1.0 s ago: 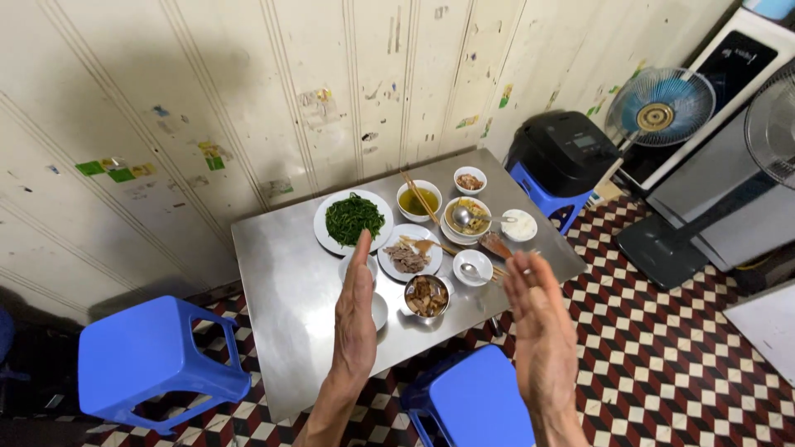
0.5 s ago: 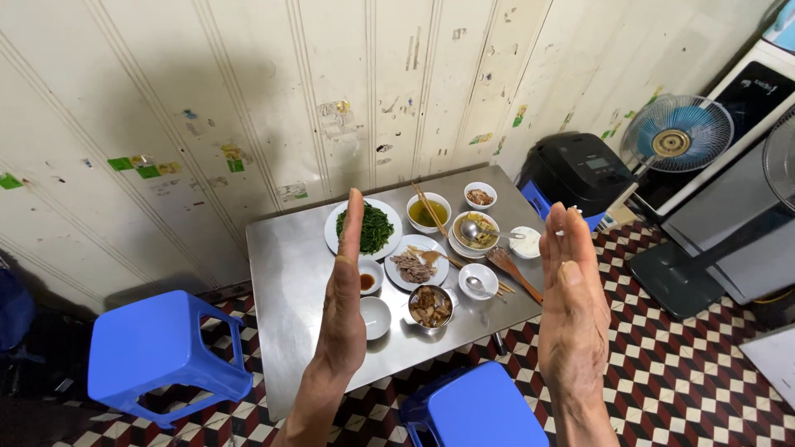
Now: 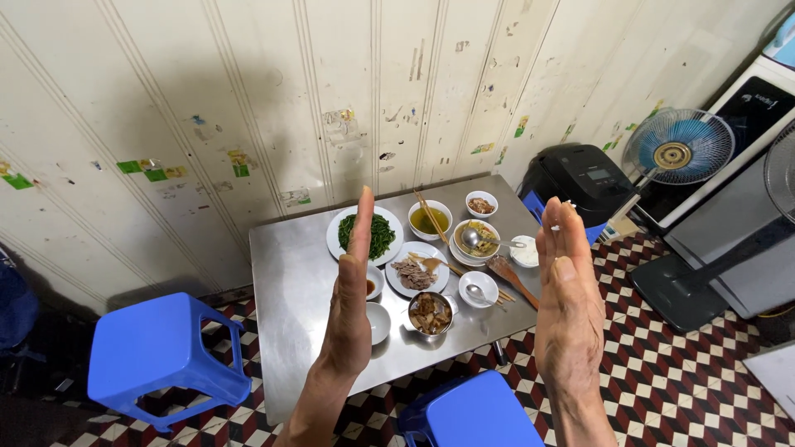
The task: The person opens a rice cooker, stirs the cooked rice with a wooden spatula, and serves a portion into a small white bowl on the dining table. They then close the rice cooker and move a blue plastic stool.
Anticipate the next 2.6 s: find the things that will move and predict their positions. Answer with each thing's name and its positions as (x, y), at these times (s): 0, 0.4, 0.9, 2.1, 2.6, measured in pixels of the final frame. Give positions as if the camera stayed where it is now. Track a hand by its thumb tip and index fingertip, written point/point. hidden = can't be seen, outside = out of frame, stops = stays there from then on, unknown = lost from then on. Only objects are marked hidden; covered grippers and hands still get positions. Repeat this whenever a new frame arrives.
left hand: (345, 263)/(366, 194) (338, 270)/(358, 202) (344, 269)/(367, 203) (368, 266)/(385, 203) (392, 259)/(407, 204)
right hand: (564, 263)/(566, 210) (547, 264)/(550, 208) (552, 267)/(556, 211) (572, 270)/(579, 215) (608, 283)/(639, 228)

